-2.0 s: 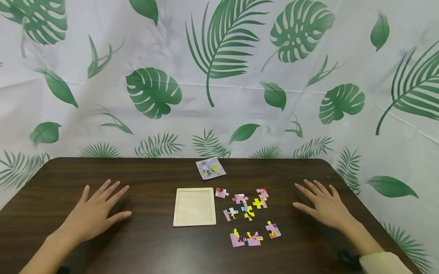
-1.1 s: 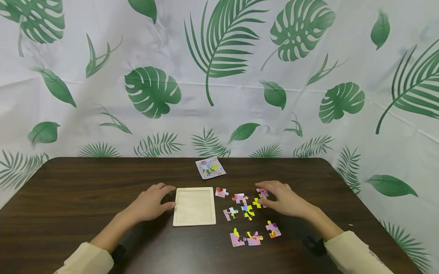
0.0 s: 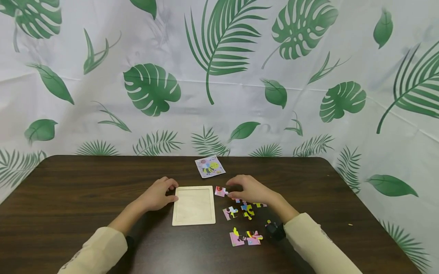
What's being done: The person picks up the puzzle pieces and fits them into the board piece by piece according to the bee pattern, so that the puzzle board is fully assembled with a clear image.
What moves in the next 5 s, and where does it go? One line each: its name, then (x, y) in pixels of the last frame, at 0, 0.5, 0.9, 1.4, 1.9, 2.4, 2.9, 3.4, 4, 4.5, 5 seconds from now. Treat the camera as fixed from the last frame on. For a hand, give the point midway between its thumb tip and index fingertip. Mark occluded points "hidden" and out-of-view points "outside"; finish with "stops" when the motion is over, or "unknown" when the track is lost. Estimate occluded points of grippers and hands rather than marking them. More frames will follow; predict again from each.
pink corner puzzle piece with red patch: (220, 192) (220, 192) (220, 191) (220, 192) (220, 192) (220, 193) (222, 194) (222, 192) (218, 191) (201, 191) (187, 196)
right hand: (229, 190) (225, 192) (224, 193) (224, 193) (225, 194) (225, 194) (229, 193) (228, 195) (225, 193) (207, 192) (193, 197)

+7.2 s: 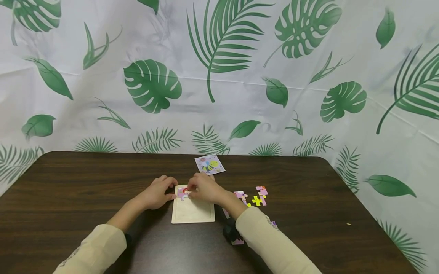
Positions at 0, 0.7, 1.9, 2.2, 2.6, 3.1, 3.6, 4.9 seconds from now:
right hand: (191, 194) (196, 189) (245, 194) stops

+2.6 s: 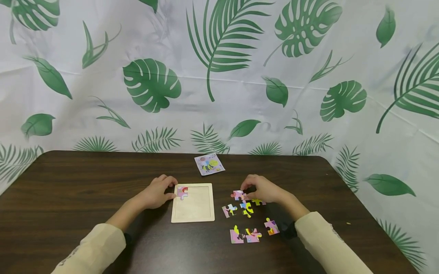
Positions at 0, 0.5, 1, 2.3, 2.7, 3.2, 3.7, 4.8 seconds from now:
pink edge puzzle piece with two side tabs: (238, 195) (239, 195) (238, 194) (238, 192) (232, 188) (214, 188) (195, 189) (195, 191)
right hand: (245, 195) (244, 195) (244, 196) (245, 194) (239, 190) (221, 190) (205, 191) (200, 193)

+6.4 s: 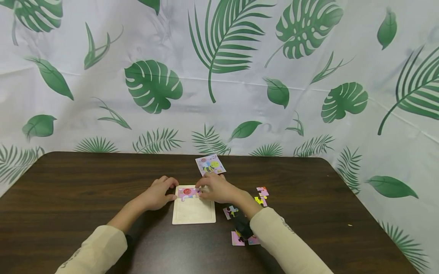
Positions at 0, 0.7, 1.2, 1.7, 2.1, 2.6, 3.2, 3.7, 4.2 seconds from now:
right hand: (200, 193) (211, 189) (228, 187) (254, 186) (267, 188) stops

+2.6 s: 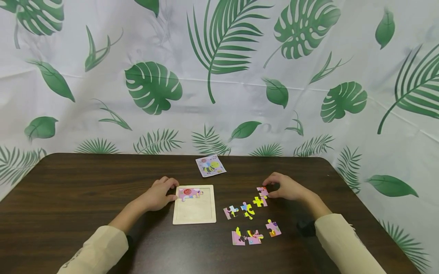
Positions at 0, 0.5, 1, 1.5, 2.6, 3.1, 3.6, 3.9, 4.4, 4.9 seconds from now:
pink corner puzzle piece with yellow tab: (263, 192) (263, 191) (262, 189) (262, 189) (262, 189) (263, 189) (259, 185) (249, 183) (226, 185) (209, 193)
right hand: (267, 191) (267, 191) (267, 190) (267, 190) (267, 191) (268, 191) (265, 187) (254, 185) (232, 186) (214, 193)

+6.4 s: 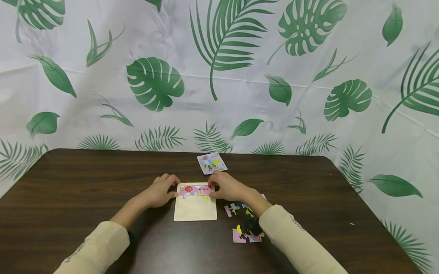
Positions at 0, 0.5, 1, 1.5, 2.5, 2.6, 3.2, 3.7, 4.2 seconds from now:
right hand: (211, 191) (209, 192) (209, 192) (209, 192) (215, 191) (217, 192) (233, 206) (235, 210) (235, 210)

